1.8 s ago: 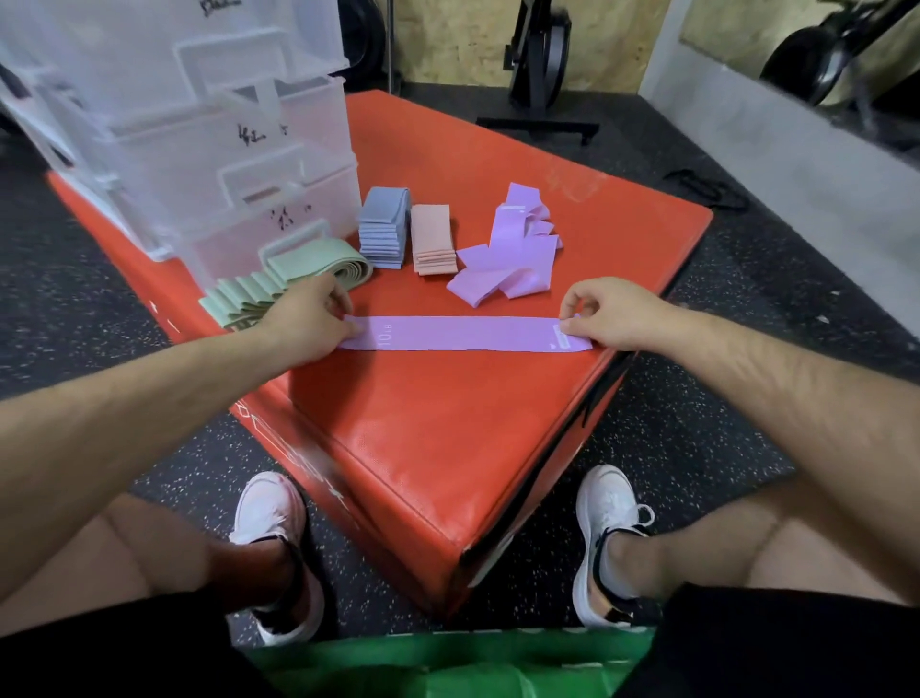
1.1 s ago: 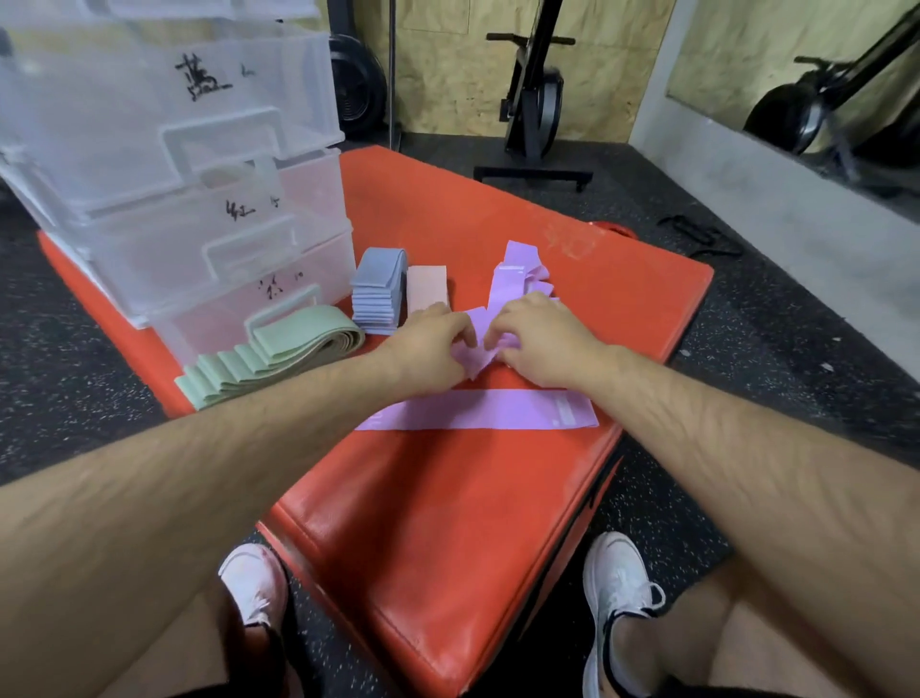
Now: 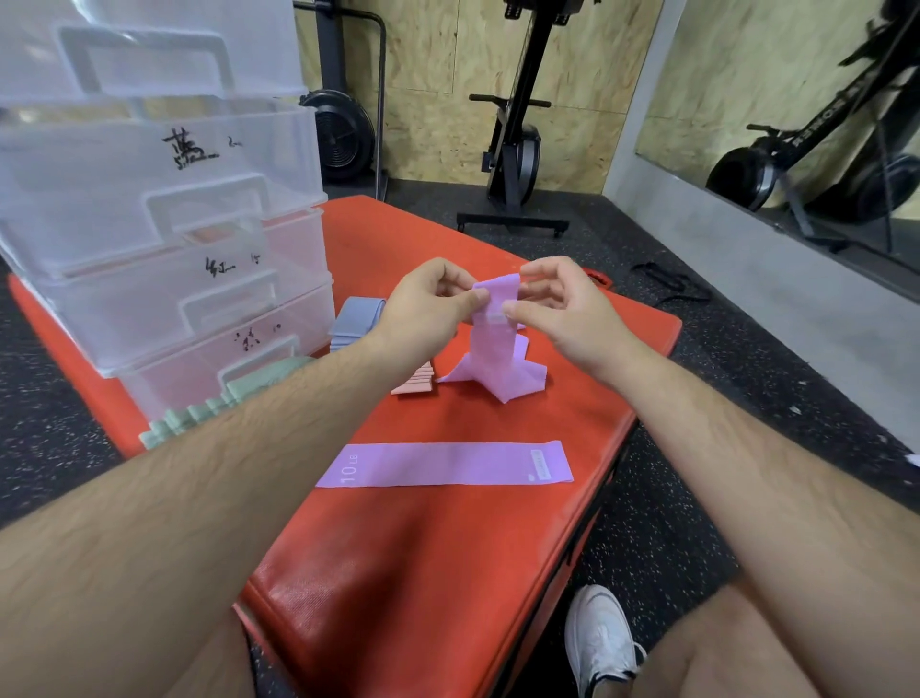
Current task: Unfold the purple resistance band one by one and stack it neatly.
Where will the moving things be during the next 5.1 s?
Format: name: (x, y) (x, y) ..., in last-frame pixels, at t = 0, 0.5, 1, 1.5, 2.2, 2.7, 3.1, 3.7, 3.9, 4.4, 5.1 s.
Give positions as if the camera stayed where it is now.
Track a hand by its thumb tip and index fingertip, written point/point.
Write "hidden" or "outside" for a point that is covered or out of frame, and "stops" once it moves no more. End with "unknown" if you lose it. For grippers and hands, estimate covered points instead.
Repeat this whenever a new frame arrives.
purple resistance band: (494, 337) (500, 344) (506, 353) (479, 311) (450, 373) (440, 448) (437, 461) stops
purple resistance band: (479, 380) (479, 380) (479, 380) (479, 380) (479, 380) (479, 380) (479, 380) (479, 380) (479, 380) (468, 360) (483, 369)
left hand: (484, 292)/(473, 292) (501, 289)/(484, 276) (497, 295)/(486, 294) (402, 229)/(398, 236) (326, 316)/(320, 334) (326, 420)/(306, 436) (332, 444)/(307, 443) (357, 419)/(348, 420) (411, 395)/(402, 391) (451, 351)/(449, 328) (457, 329)/(461, 334)
right hand: (509, 310)/(520, 281) (509, 304)/(516, 306) (494, 320)/(497, 317) (523, 363)/(531, 357) (555, 380)/(551, 373) (565, 440)/(551, 420) (558, 457)/(552, 448) (518, 421)/(519, 419) (492, 407)/(478, 380) (490, 339)/(479, 342) (510, 329)/(501, 331)

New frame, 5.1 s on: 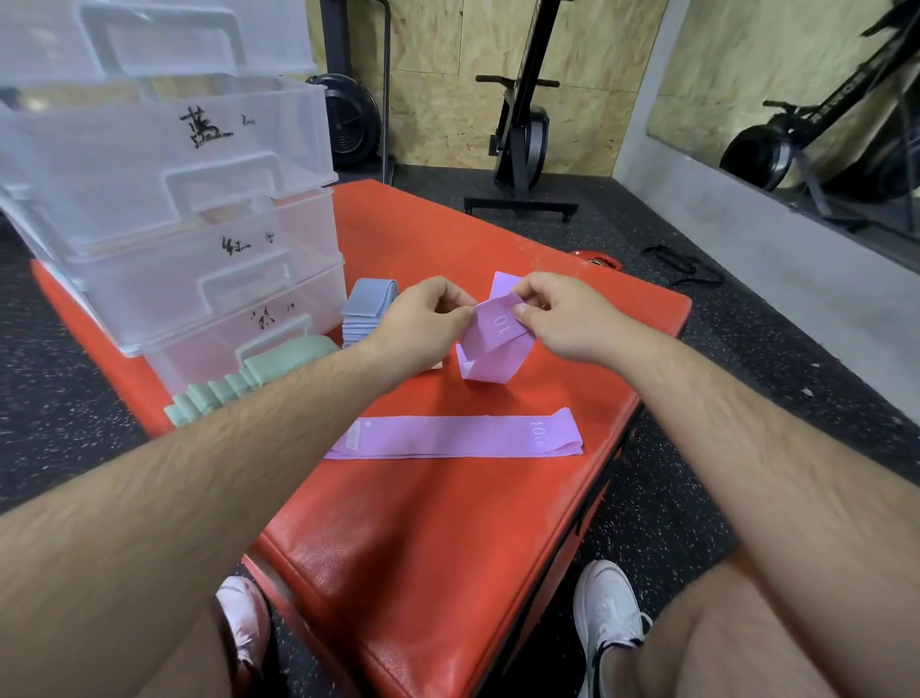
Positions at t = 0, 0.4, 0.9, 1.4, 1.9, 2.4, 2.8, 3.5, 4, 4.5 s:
purple resistance band: (493, 340) (483, 355) (480, 347) (468, 346) (456, 431) (453, 438) (462, 434) stops
purple resistance band: (506, 284) (506, 284) (506, 284) (506, 284) (506, 284) (506, 284) (506, 284) (503, 289) (509, 306) (526, 340)
left hand: (467, 305)/(471, 310) (458, 306)/(465, 312) (426, 301)/(435, 304) (357, 312)/(363, 317) (344, 409)/(347, 405) (340, 422)/(346, 415) (387, 386)/(394, 385) (488, 317)/(494, 310) (492, 330)/(497, 286) (510, 303)/(513, 310)
right hand: (519, 305)/(510, 307) (474, 330)/(468, 317) (462, 329)/(477, 329) (540, 366)/(551, 358) (577, 421)/(564, 403) (567, 432)/(564, 429) (531, 383)/(535, 385) (496, 319)/(486, 311) (536, 315)/(516, 276) (526, 312)/(526, 318)

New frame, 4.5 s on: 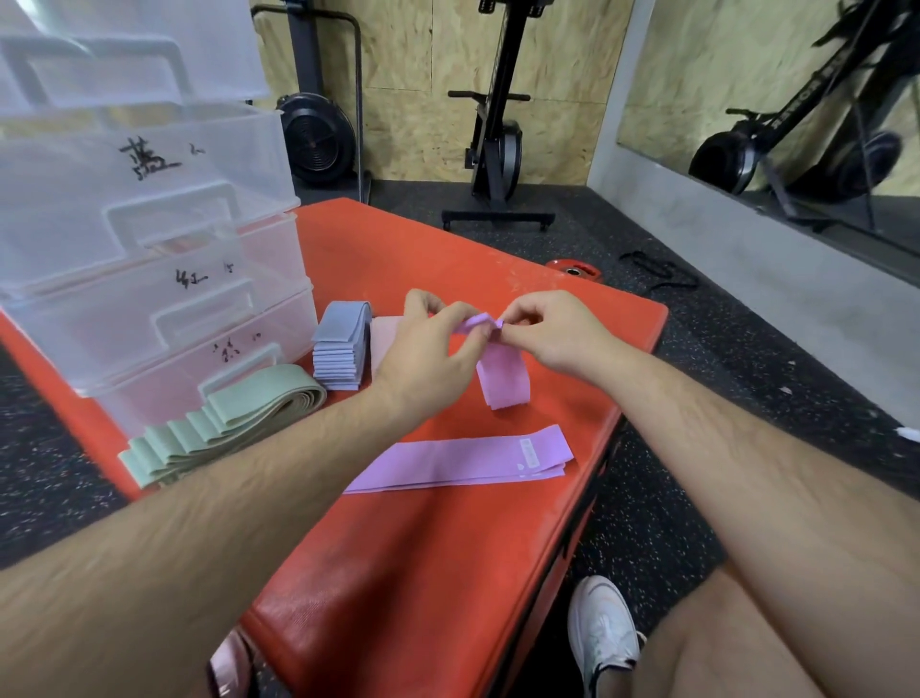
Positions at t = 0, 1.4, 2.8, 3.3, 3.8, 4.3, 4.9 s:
purple resistance band: (500, 363) (430, 408) (450, 470) (453, 469) (489, 470) (426, 473) (399, 474)
left hand: (482, 325)/(487, 332) (299, 368)/(295, 398) (417, 487)/(428, 462) (420, 493)/(435, 474) (439, 476)/(446, 473) (355, 490)/(363, 456) (348, 497)/(346, 470)
right hand: (500, 332)/(500, 338) (539, 421)/(533, 408) (548, 451)/(548, 452) (548, 447)/(547, 439) (552, 419)/(549, 415) (404, 437)/(407, 433) (400, 446)/(365, 461)

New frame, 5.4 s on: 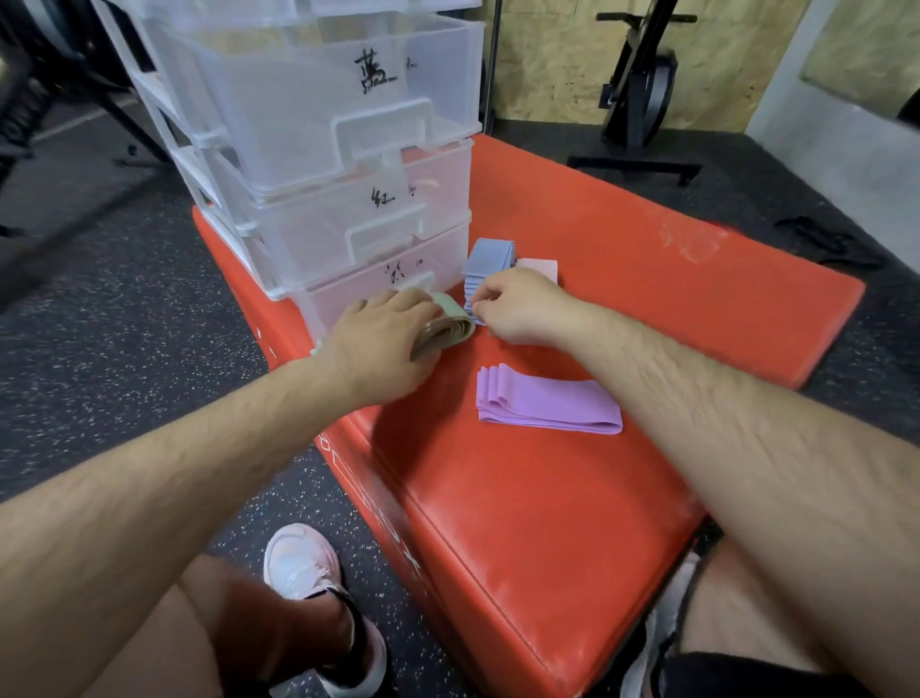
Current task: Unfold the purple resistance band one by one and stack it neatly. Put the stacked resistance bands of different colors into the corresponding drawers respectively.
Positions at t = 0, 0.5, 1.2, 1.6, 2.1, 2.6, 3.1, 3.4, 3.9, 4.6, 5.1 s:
stack of green resistance bands: (434, 325) (400, 330) (399, 342) (411, 306) (326, 11) outside outside outside stops
left hand: (436, 354)/(436, 321) (387, 353)/(384, 347) (409, 371)/(396, 327) (390, 348)/(384, 309) (265, 27)/outside outside outside outside outside (478, 187)/(470, 114) (502, 314)/(486, 266)
right hand: (485, 302)/(476, 318) (425, 317)/(439, 312) (429, 347)/(427, 316) (463, 305)/(446, 269) (451, 82)/outside outside outside outside outside (521, 154)/(475, 123) (519, 263)/(496, 250)

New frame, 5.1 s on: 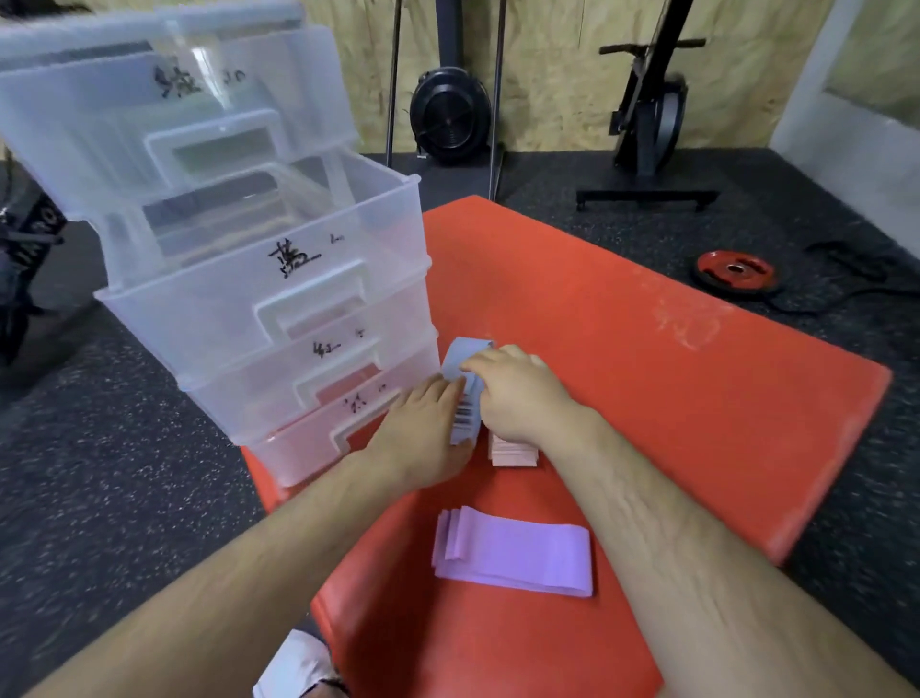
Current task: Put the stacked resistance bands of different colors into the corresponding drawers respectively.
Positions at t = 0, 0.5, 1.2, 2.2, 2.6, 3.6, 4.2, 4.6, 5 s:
stack of blue resistance bands: (464, 381) (463, 392) (460, 397) (288, 256) (255, 212) (214, 256) stops
stack of pink resistance bands: (513, 448) (513, 448) (513, 448) (513, 448) (513, 448) (513, 448) (513, 448) (513, 448) (519, 418)
clear plastic drawer labeled 蓝 (blue): (287, 281) (287, 281) (287, 281) (287, 281) (287, 281) (268, 272) (250, 239) stops
left hand: (469, 441)/(456, 381) (463, 453)/(460, 415) (471, 434)/(460, 435) (265, 320)/(238, 236) (215, 233)/(220, 173) (242, 358)/(221, 310) (382, 387)/(380, 336) (500, 417)/(500, 388) (515, 434)/(509, 425)
right hand: (485, 385)/(465, 366) (484, 365)/(471, 337) (463, 385)/(463, 357) (389, 248)/(339, 137) (309, 186)/(284, 160) (305, 289)/(286, 251) (424, 347)/(396, 321) (536, 385)/(524, 364) (518, 400)/(513, 340)

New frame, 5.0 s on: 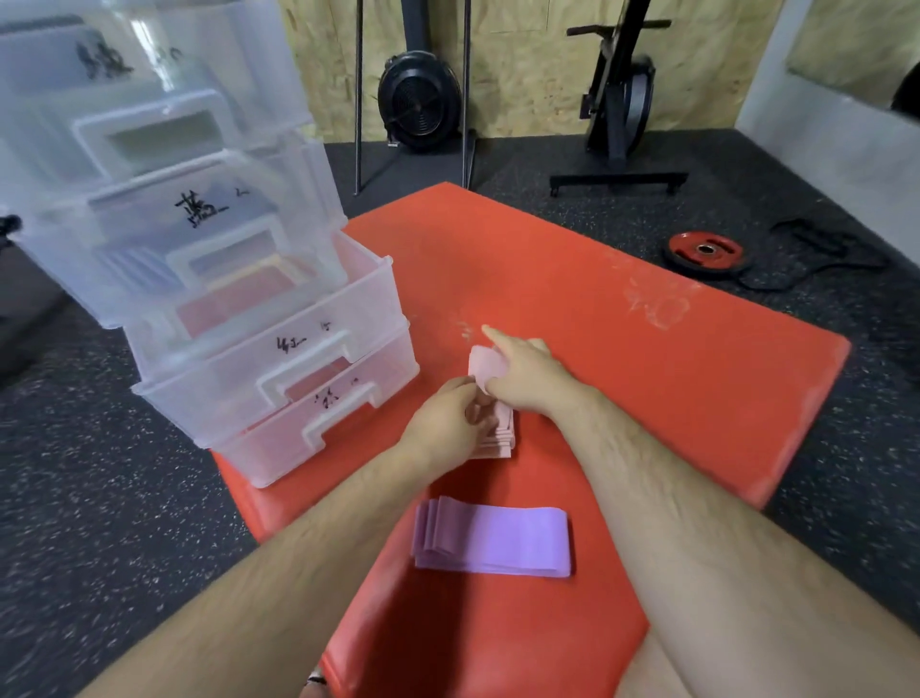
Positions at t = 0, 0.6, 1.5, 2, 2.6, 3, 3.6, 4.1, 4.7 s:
purple resistance band: (492, 538) (492, 538) (492, 538) (492, 538) (492, 538) (500, 546) (368, 436) (265, 389) hidden
stack of pink resistance bands: (492, 403) (464, 359) (261, 293) (218, 338) stops
clear plastic drawer labeled 红 (red): (287, 357) (287, 357) (287, 357) (283, 350) (254, 318) stops
clear plastic drawer labeled 紫 (purple): (328, 407) (328, 407) (328, 407) (328, 407) (328, 407) (328, 407) (328, 407) (328, 407) (282, 372)
left hand: (491, 420)/(485, 411) (475, 411)/(462, 367) (228, 318)/(231, 287) (237, 407)/(242, 390) (345, 478)/(348, 424) (456, 528)/(457, 501) (338, 452)/(327, 416) (233, 412)/(242, 391) (218, 412)/(158, 336)
right hand: (493, 386)/(486, 326) (480, 358)/(491, 347) (313, 285)/(304, 269) (328, 362)/(314, 343) (401, 479)/(382, 446) (549, 530)/(541, 495) (436, 419)/(437, 411) (345, 362)/(318, 337) (263, 438)/(271, 387)

